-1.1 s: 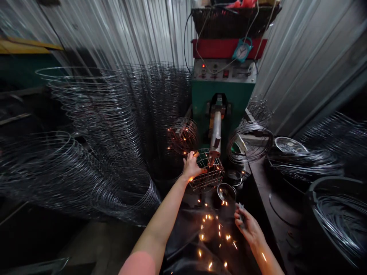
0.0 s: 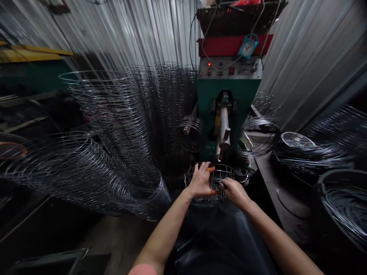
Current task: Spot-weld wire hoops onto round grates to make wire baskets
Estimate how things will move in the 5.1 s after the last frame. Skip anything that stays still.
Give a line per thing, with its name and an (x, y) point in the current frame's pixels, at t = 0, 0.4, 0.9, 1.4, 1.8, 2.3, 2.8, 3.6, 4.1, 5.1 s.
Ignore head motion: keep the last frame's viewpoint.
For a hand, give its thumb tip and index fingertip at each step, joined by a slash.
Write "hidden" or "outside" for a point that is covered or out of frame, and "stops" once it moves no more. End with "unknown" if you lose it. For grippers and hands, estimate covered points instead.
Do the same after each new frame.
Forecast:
wire cage welding jig: (211, 183) (214, 182) (216, 176) (215, 172) (214, 163) (213, 162) (214, 163) (218, 182) (222, 179) (217, 169)
round wire basket: (211, 182) (214, 180) (216, 174) (215, 169) (214, 161) (213, 161) (214, 162) (218, 180) (222, 177) (217, 167)
bunch of short wire rods: (222, 184) (222, 186) (223, 175) (223, 168) (246, 207) (259, 203) (246, 214) (220, 186) (224, 183) (231, 172)
left hand: (215, 193)/(215, 168) (217, 191)/(215, 166) (217, 180)/(215, 159) (218, 173)/(214, 154) (218, 165)/(212, 148) (206, 177)/(196, 151) (206, 174)/(196, 155) (213, 192)/(212, 169) (216, 187)/(216, 165) (216, 170)/(214, 154)
right hand: (221, 185)/(219, 186) (222, 188)/(216, 186) (221, 176)/(217, 177) (223, 170)/(219, 166) (244, 206)/(246, 202) (257, 201)/(257, 198) (242, 213)/(241, 211) (218, 189)/(214, 186) (227, 187)/(219, 185) (227, 173)/(225, 169)

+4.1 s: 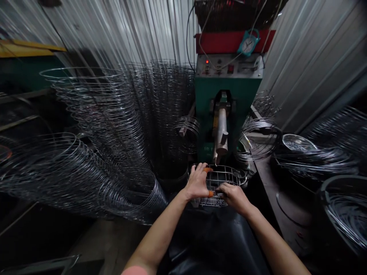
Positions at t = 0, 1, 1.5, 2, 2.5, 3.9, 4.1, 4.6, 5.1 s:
wire cage welding jig: (219, 186) (213, 174) (212, 169) (211, 166) (215, 185) (218, 183) (218, 183) (219, 174) (216, 164)
round wire basket: (219, 183) (213, 172) (212, 167) (211, 165) (215, 182) (218, 181) (218, 180) (219, 172) (216, 162)
bunch of short wire rods: (221, 190) (228, 178) (249, 213) (251, 216) (249, 222) (221, 184) (222, 183) (231, 178) hidden
left hand: (212, 194)/(212, 170) (213, 175)/(211, 158) (214, 167)/(208, 150) (200, 174)/(187, 155) (206, 190)/(200, 168) (215, 185)/(211, 163) (216, 185)/(210, 163) (214, 176)/(209, 157) (212, 168)/(206, 153)
right hand: (224, 195)/(216, 192) (224, 180)/(222, 174) (247, 208)/(245, 208) (250, 211)/(249, 212) (243, 223)/(241, 216) (220, 184)/(216, 184) (223, 185)/(217, 183) (225, 179)/(225, 173) unknown

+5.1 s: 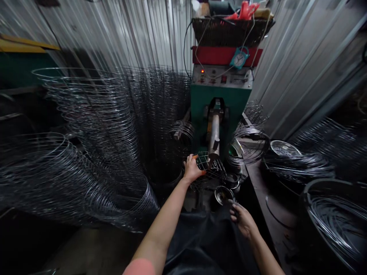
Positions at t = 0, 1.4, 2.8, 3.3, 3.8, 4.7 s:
wire cage welding jig: (209, 167) hidden (207, 190) (205, 188) (203, 184) (206, 174)
round wire basket: (209, 166) hidden (207, 188) (205, 185) (203, 182) (206, 172)
bunch of short wire rods: hidden (232, 245) (210, 192) (212, 186) (212, 180) (237, 234)

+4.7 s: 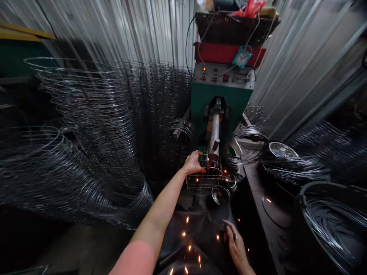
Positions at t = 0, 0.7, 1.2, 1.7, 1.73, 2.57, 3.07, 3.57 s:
wire cage welding jig: (204, 173) (205, 190) (204, 185) (204, 180) (204, 181) (202, 218) (188, 232) (197, 234)
round wire basket: (204, 172) (205, 187) (204, 183) (204, 179) (204, 180) (132, 243) (89, 197) (118, 195)
bunch of short wire rods: (233, 234) (240, 245) (221, 166) (225, 168) (225, 168) (235, 174) (223, 196) (228, 210)
left hand: (205, 172)/(203, 155) (205, 190)/(203, 167) (204, 161)/(201, 161) (203, 164)/(202, 162) (202, 166)/(202, 165) (110, 197)/(120, 193) (85, 179)/(94, 178) (140, 199)/(137, 195)
right hand: (228, 225)/(223, 221) (232, 235)/(226, 239) (217, 166)/(215, 167) (215, 159)/(215, 163) (215, 159)/(215, 163) (225, 178)/(224, 176) (210, 201)/(210, 195) (218, 216)/(216, 209)

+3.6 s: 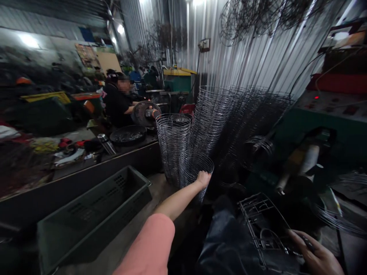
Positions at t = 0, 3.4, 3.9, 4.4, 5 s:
wire cage welding jig: (268, 229) (262, 246) stops
bunch of short wire rods: (306, 244) hidden hidden outside (298, 259)
round wire grate: hidden (254, 160) (251, 162) (229, 178) hidden
wire hoop: hidden hidden hidden outside (255, 251)
left hand: (210, 181)/(209, 177) (253, 185)/(254, 183) (251, 184)/(253, 181) (251, 164)/(250, 163) (231, 210)/(229, 208)

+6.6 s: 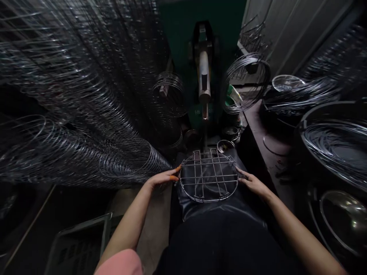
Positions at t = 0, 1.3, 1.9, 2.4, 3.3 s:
bunch of short wire rods: (244, 175) (258, 161) (243, 162) (241, 163) (243, 166)
round wire grate: hidden (152, 156) (209, 174) stops
left hand: (179, 181)/(182, 167) (108, 164)/(109, 142) (182, 161)/(178, 152) (182, 166)/(183, 158) (189, 186)/(180, 162)
right hand: (237, 180)/(233, 169) (245, 158)/(240, 149) (237, 161)/(235, 154) (236, 163)/(233, 157) (237, 165)/(234, 158)

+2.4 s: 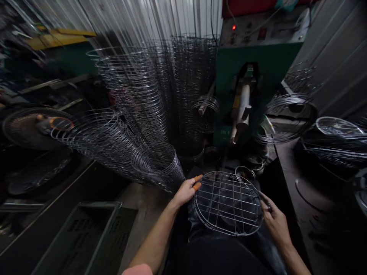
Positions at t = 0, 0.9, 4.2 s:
left hand: (201, 183)/(203, 175) (204, 208)/(199, 178) (191, 189)/(196, 184)
right hand: (260, 201)/(257, 192) (261, 204)/(258, 194) outside

